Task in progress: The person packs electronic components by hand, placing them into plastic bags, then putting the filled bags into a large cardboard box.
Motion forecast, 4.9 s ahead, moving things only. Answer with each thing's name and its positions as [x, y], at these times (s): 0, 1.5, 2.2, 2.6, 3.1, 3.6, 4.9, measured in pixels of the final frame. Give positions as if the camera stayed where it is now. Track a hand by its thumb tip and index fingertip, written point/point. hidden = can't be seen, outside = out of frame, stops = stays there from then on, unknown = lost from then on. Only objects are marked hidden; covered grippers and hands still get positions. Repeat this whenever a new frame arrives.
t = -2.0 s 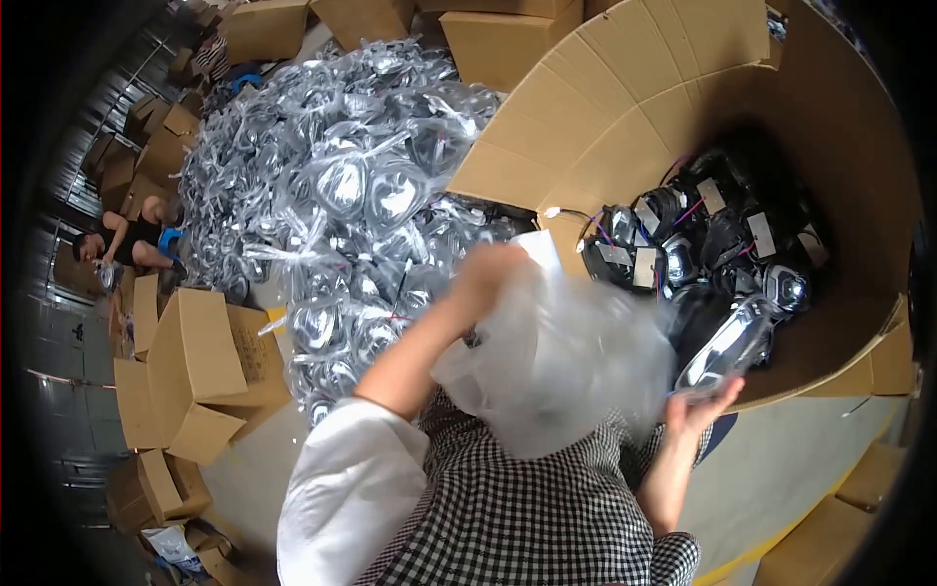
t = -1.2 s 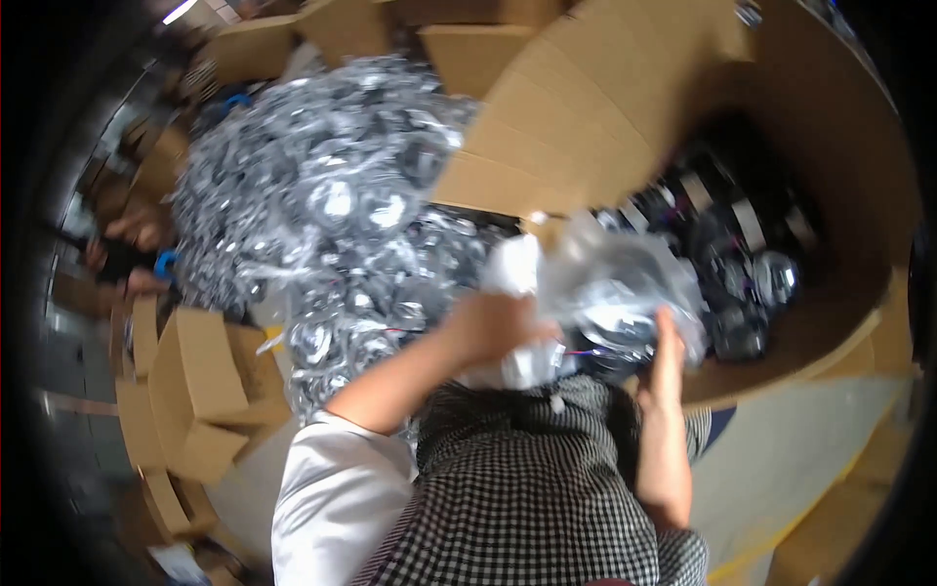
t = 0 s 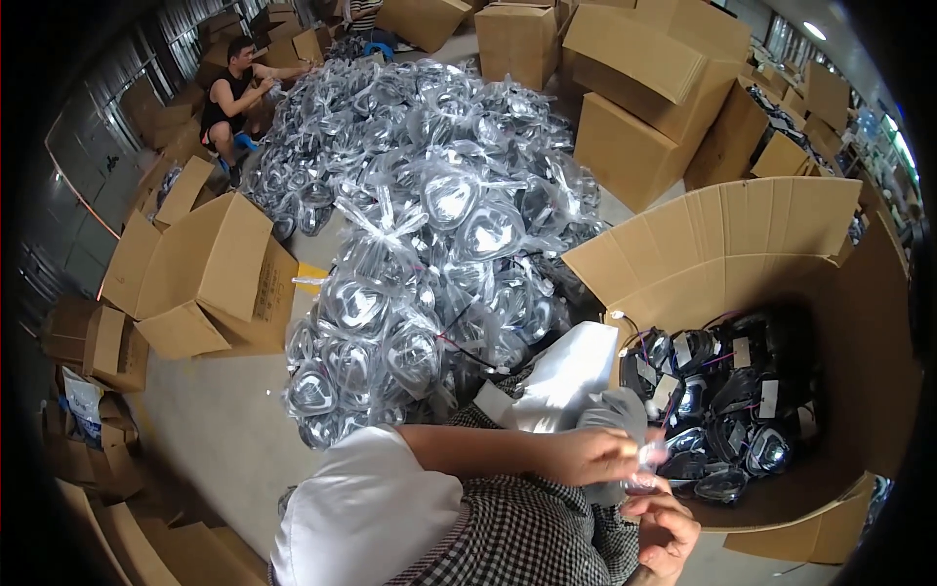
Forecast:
black headlight with clear lens: [634, 375] [634, 375] [634, 375] [631, 393] [693, 365] [708, 472] [649, 460]
clear plastic bag: hidden [591, 398] [634, 409] [610, 418] [612, 426] [594, 428] [655, 444]
left hand: [634, 476]/[630, 472] [590, 407]/[587, 415] [619, 337]/[620, 334] [633, 375]/[611, 364] [644, 354]/[646, 365] [609, 357]/[613, 360] [569, 408]/[597, 404]
right hand: [643, 565]/[665, 510] [590, 432]/[600, 430] [685, 402]/[677, 396] [650, 400]/[663, 399] [671, 420]/[682, 404] [723, 510]/[720, 474] [658, 488]/[696, 480]

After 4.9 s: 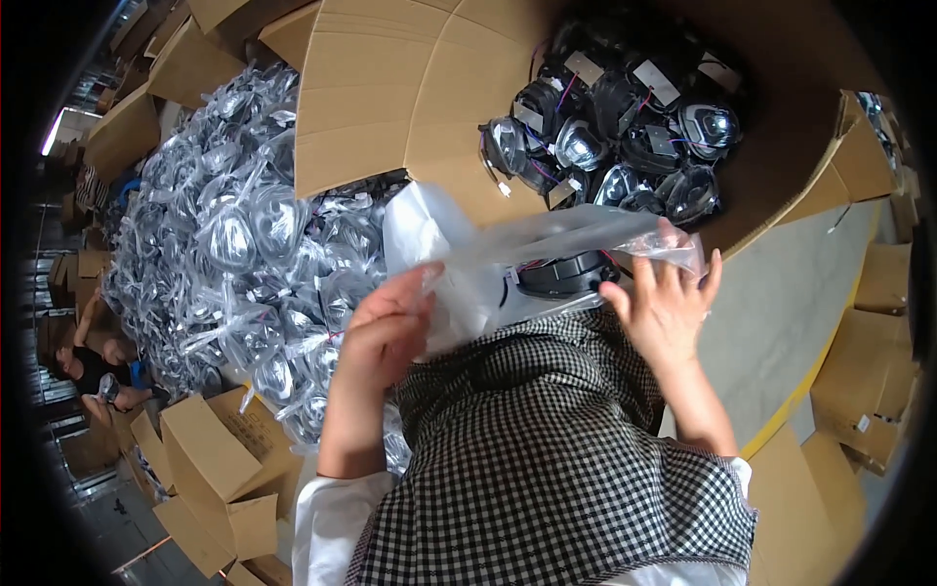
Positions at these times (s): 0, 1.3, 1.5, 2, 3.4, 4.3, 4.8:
black headlight with clear lens: [564, 272] [321, 377] hidden hidden hidden hidden hidden
clear plastic bag: [549, 256] [301, 371] hidden hidden hidden hidden hidden
black headlight with clear lens: hidden hidden hidden hidden [605, 174] [582, 324] [637, 282]
clear plastic bag: hidden hidden hidden [443, 281] [558, 239] [462, 339] [450, 206]
left hand: [415, 322]/[435, 290] [287, 414]/[287, 421] [324, 351]/[316, 342] [450, 293]/[462, 298] [560, 171]/[571, 169] [542, 284]/[559, 244] [409, 159]/[398, 152]
right hand: [610, 283]/[645, 240] [450, 313]/[447, 304] [459, 311]/[453, 303] [475, 320]/[485, 305] [602, 205]/[605, 173] [613, 350]/[634, 242] [691, 310]/[693, 216]

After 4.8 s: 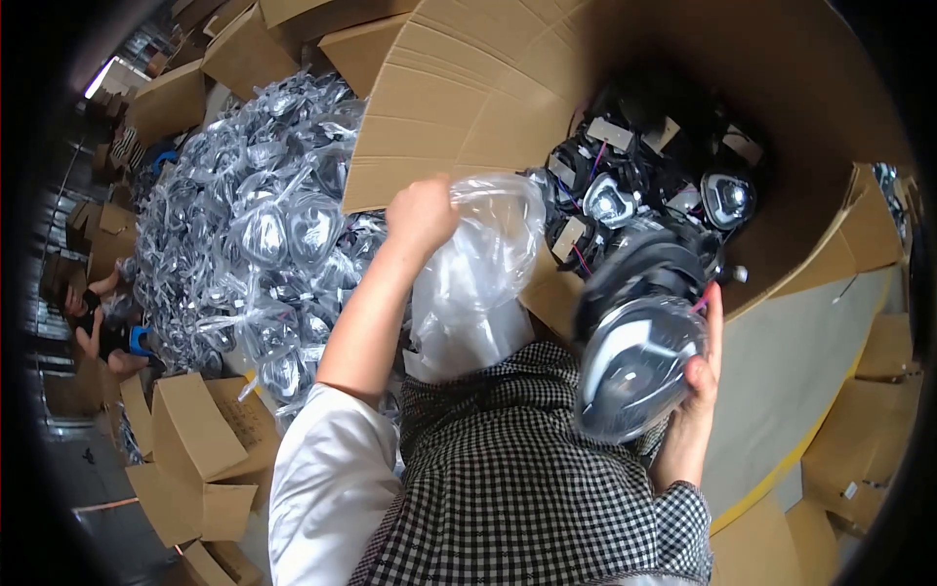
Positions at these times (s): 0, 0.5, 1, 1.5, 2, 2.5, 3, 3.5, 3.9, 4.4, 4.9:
black headlight with clear lens: [640, 340] [557, 287] [555, 313] [614, 363] [478, 371] hidden hidden hidden hidden hidden hidden
clear plastic bag: [483, 249] [576, 268] [572, 295] [599, 343] [472, 366] hidden hidden hidden hidden hidden hidden
black headlight with clear lens: [574, 242] [574, 242] [574, 242] [574, 242] [574, 242] [574, 242] [574, 242] [574, 242] [574, 242] [592, 255] [650, 197]
clear plastic bag: hidden hidden hidden hidden hidden hidden [463, 305] [482, 319] [536, 307] [611, 319] [575, 278]
left hand: [453, 200]/[443, 191] [495, 357]/[489, 342] [459, 347]/[466, 304] [552, 307]/[613, 329] [396, 344]/[385, 360] [403, 461]/[401, 423] [445, 310]/[462, 327] [471, 321]/[481, 326] [525, 271]/[525, 271] [582, 269]/[582, 271] [557, 230]/[552, 229]
right hand: [684, 367]/[698, 285] [596, 275]/[623, 261] [650, 349]/[652, 330] [555, 494]/[543, 464] [647, 372]/[628, 362] [478, 328]/[478, 323] [511, 323]/[506, 312] [533, 333]/[541, 328] [569, 329]/[561, 307] [604, 276]/[603, 272] [692, 192]/[691, 188]

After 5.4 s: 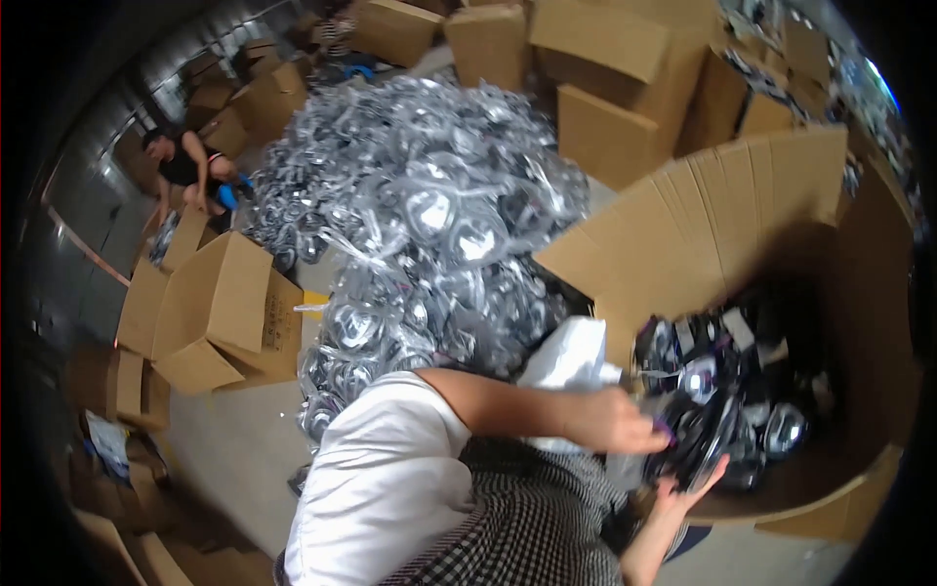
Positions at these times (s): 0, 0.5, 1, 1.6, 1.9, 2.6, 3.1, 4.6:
black headlight with clear lens: [691, 437] [583, 487] [603, 485] [614, 467] [619, 451] [566, 435] [426, 388] hidden
clear plastic bag: [627, 457] [644, 387] [616, 457] [626, 461] [633, 446] [574, 432] [427, 392] hidden
left hand: [630, 434]/[659, 430] [649, 346]/[642, 355] [578, 460]/[599, 442] [549, 418]/[566, 420] [580, 426]/[607, 391] [597, 443]/[612, 448] [414, 391]/[411, 402] [579, 385]/[577, 389]
right hand: [730, 457]/[712, 423] [641, 515]/[654, 416] [669, 467]/[697, 446] [700, 507]/[716, 484] [727, 501]/[769, 458] [628, 495]/[625, 477] [551, 404]/[561, 402] [622, 443]/[655, 412]

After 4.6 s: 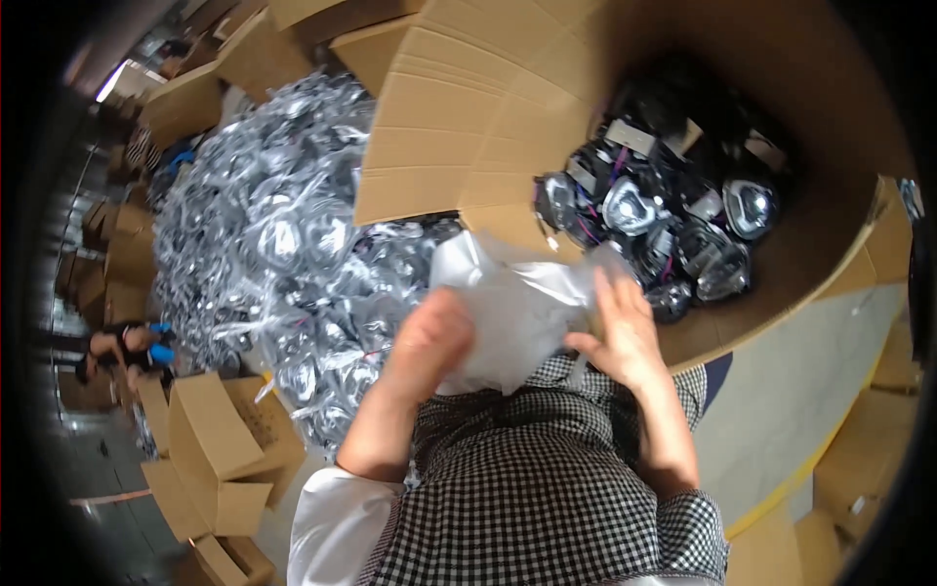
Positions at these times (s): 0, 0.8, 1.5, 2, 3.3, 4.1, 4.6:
black headlight with clear lens: [630, 207] [642, 199] [634, 214] [679, 296] [586, 309] [527, 397] hidden
clear plastic bag: [520, 315] [636, 233] [597, 305] [587, 349] [577, 307] [520, 390] hidden
left hand: [462, 329]/[468, 331] [629, 177]/[633, 186] [601, 246]/[591, 222] [577, 294]/[593, 258] [484, 313]/[501, 312] [405, 336]/[394, 347] [332, 416]/[350, 409]
right hand: [577, 339]/[592, 289] [655, 200]/[671, 177] [623, 258]/[652, 209] [754, 306]/[743, 259] [672, 354]/[665, 305] [654, 382]/[650, 368] [489, 351]/[491, 346]

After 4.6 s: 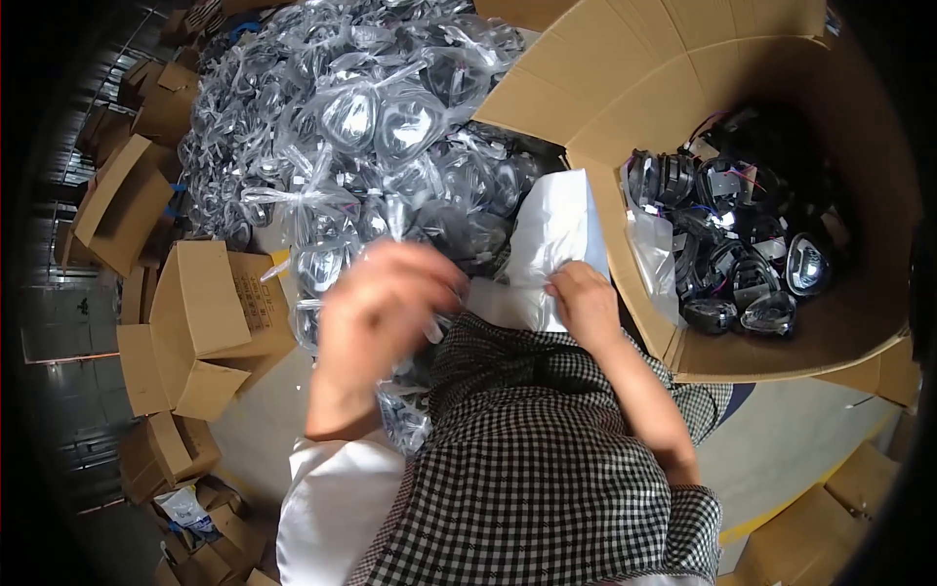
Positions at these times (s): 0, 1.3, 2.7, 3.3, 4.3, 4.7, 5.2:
black headlight with clear lens: hidden hidden [664, 406] [629, 296] [665, 264] [747, 288] [649, 331]
clear plastic bag: hidden [621, 280] [602, 215] [690, 242] [619, 251] [746, 283] [643, 334]
left hand: [412, 317]/[432, 313] [624, 216]/[622, 218] [603, 354]/[628, 364] [635, 251]/[651, 230] [534, 279]/[536, 268] [686, 308]/[710, 313] [541, 297]/[529, 303]
right hand: [552, 292]/[556, 287] [666, 287]/[669, 261] [716, 428]/[693, 309] [689, 304]/[678, 253] [685, 279]/[684, 270] [690, 352]/[726, 292] [647, 404]/[656, 380]

